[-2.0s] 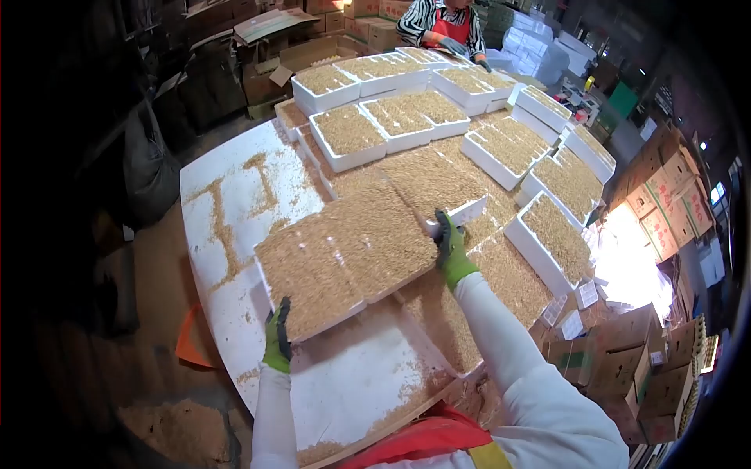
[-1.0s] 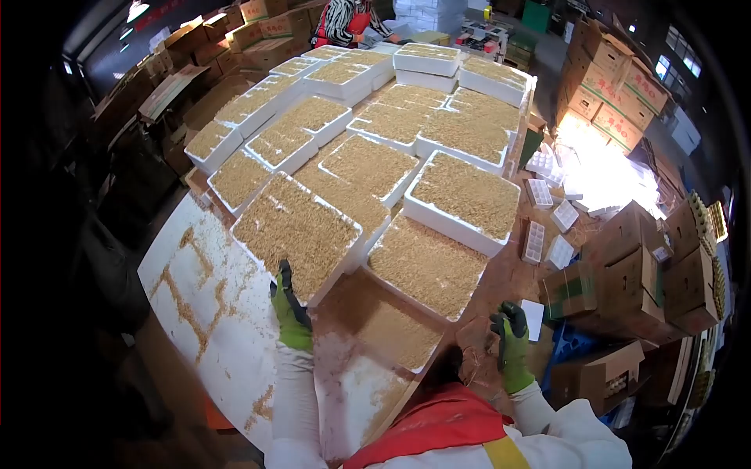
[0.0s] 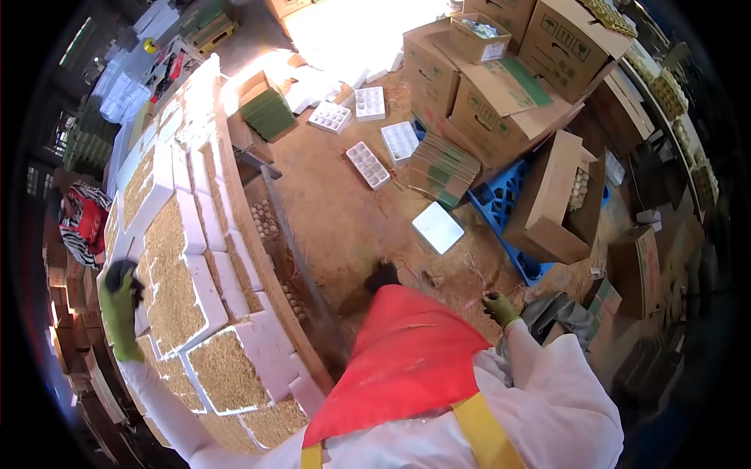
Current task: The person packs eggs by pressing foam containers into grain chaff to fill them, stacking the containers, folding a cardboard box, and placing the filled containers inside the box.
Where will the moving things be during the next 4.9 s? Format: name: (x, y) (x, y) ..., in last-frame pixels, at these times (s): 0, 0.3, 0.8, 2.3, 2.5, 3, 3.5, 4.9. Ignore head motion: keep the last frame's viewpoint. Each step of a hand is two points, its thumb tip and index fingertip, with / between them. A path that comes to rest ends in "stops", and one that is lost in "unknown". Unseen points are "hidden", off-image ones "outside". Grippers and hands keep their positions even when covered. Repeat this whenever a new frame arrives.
bundle of flattened green-printed cartons: (442, 170) (442, 170) (442, 170) (371, 128) (320, 89) (201, 107) (187, 98) (196, 143)
red plastic strap: hidden hidden hidden (368, 129) (318, 99) (197, 96) (192, 78) (187, 125)
white plastic strap: hidden hidden hidden (372, 110) (307, 65) (176, 116) (175, 114) (194, 118)
left hand: (131, 269)/(134, 265) (282, 139)/(288, 124) (382, 156)/(379, 157) (352, 122)/(335, 130) (302, 107)/(278, 113) (220, 90)/(223, 91) (160, 114)/(151, 118) (156, 166)/(151, 179)
right hand: (482, 298)/(483, 299) (457, 263)/(462, 259) (459, 186)/(466, 185) (414, 147)/(410, 152) (373, 99)/(372, 102) (249, 58)/(255, 58) (227, 57)/(227, 55) (193, 75)/(190, 79)

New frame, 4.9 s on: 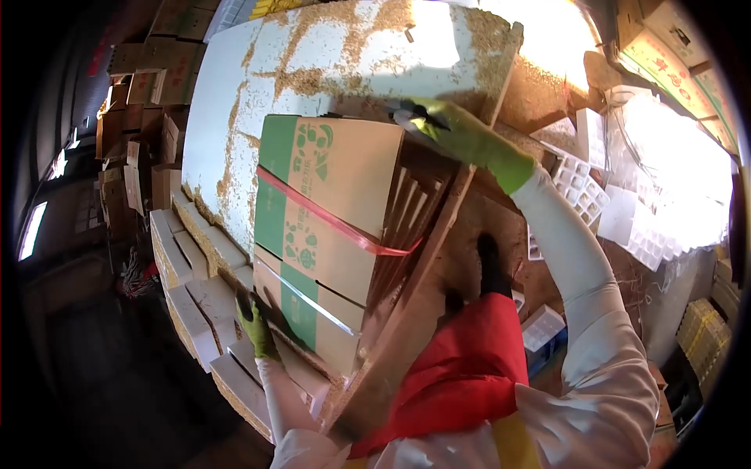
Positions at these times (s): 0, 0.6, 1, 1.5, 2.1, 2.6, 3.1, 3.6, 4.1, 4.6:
bundle of flattened green-printed cartons: (340, 234) (328, 250) stops
small knife: hidden hidden (443, 308) (397, 345) (460, 232) (417, 281) (441, 329) (303, 350) (499, 396) (481, 432)
red plastic strap: (334, 223) (334, 223) (334, 223) (334, 223) (398, 202) (340, 198) (216, 223) (96, 232) (392, 299) (420, 345)
white plastic strap: (307, 298) (307, 298) (307, 298) (302, 281) (281, 250) (288, 240) (251, 261) (132, 308) (354, 317) (394, 339)
left hand: (251, 301)/(241, 290) (246, 241)/(250, 227) (275, 265)/(261, 247) (367, 368)/(367, 359) (379, 267)/(375, 249) (396, 280)/(398, 259) (194, 281)/(205, 287) unknown
right hand: (409, 125)/(393, 113) (427, 260)/(438, 250) (442, 318)/(438, 313) (409, 354)/(398, 340) (474, 260)/(471, 249) (418, 296)/(431, 282) (433, 350)/(438, 331) (319, 358)/(313, 345) (493, 397)/(501, 395) (474, 436)/(477, 433)

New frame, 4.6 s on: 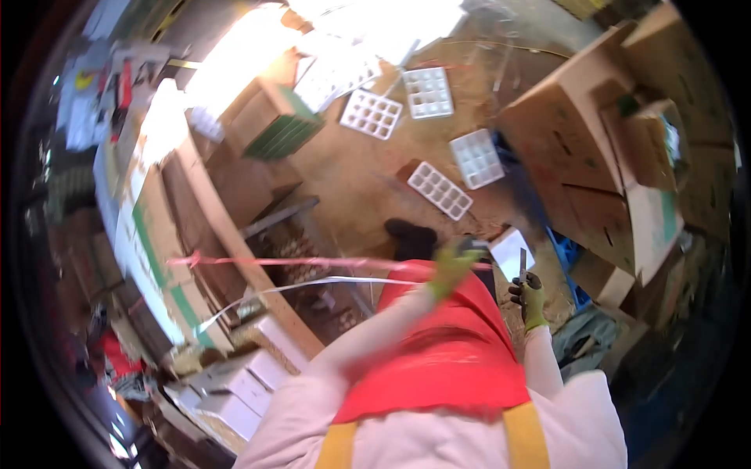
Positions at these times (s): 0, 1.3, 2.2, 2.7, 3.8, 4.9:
red plastic strap: (323, 261) (519, 230) (519, 230) (519, 230) hidden hidden
small open box of packets: (655, 145) (655, 145) (655, 145) (655, 140) (305, 279) (125, 155)
single flattened green-printed carton: hidden hidden hidden hidden (134, 226) (203, 267)
left hand: (472, 247)/(470, 240) (278, 251)/(282, 249) (389, 175)/(389, 168) (657, 121)/(649, 112) (277, 337)/(273, 319) (123, 151)/(127, 143)
right hand: (522, 279)/(522, 273) (398, 246)/(397, 229) (506, 273)/(514, 255) (638, 256)/(635, 248) (120, 167)/(131, 154) (117, 121)/(120, 118)

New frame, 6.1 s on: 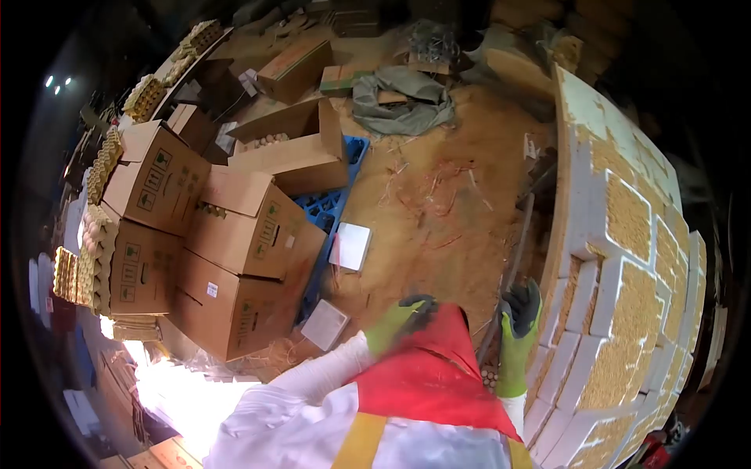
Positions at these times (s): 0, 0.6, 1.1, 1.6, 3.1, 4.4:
grey woven sack: (401, 101) (401, 101) (401, 101) (401, 101) (411, 107) (416, 123)
stack of cardboard sheets: (393, 97) (393, 97) (393, 97) (393, 97) (404, 114) (461, 225)
left hand: (424, 308)/(435, 303) (409, 139)/(412, 142) (369, 108)/(368, 110) (392, 102)/(388, 94) (391, 107)/(391, 104) (469, 167)/(500, 178)
right hand: (508, 311)/(535, 287) (464, 132)/(467, 127) (426, 112)/(428, 114) (417, 112)/(421, 110) (415, 94)/(409, 99) (458, 205)/(461, 217)

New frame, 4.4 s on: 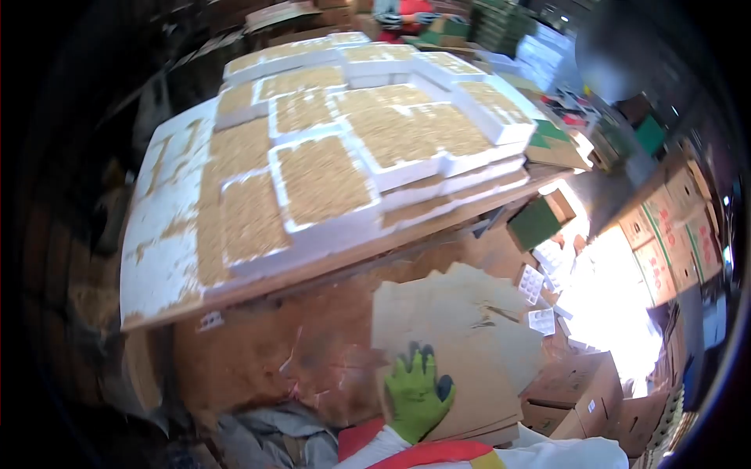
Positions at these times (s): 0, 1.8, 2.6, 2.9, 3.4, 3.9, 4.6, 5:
grey woven sack: (276, 440) (276, 440) (276, 440) (276, 440) (276, 440) (281, 440) (271, 401) (259, 420)
stack of cardboard sheets: (458, 346) (475, 87) hidden hidden hidden hidden hidden hidden
single cardboard sheet: hidden hidden outside outside outside outside (258, 421) outside
left hand: (447, 382)/(428, 351) (490, 62)/(475, 55) (393, 436)/(385, 437) (331, 460)/(329, 457) outside outside (261, 443)/(260, 442) outside
right hand: (467, 360)/(452, 352) (503, 87)/(504, 87) (331, 343)/(297, 324) (275, 381)/(270, 378) (276, 407)/(271, 399) (270, 401)/(272, 399) (246, 318)/(246, 313) (231, 368)/(219, 364)

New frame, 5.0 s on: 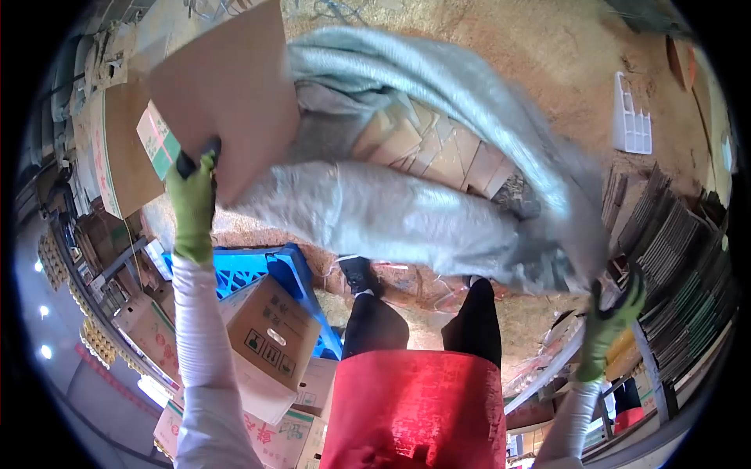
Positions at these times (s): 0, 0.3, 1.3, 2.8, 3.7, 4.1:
grey woven sack: (428, 170) (414, 144) (421, 135) stops
single cardboard sheet: (229, 100) (225, 81) (371, 130) outside hidden hidden
loose bunch of cardboard sheets: (428, 147) (428, 147) (400, 169) hidden hidden hidden
left hand: (211, 147)/(212, 142) (223, 115)/(211, 96) (364, 184)/(350, 154) unknown
right hand: (602, 285)/(629, 269) (369, 253)/(372, 241) (385, 189)/(379, 179) outside outside unknown

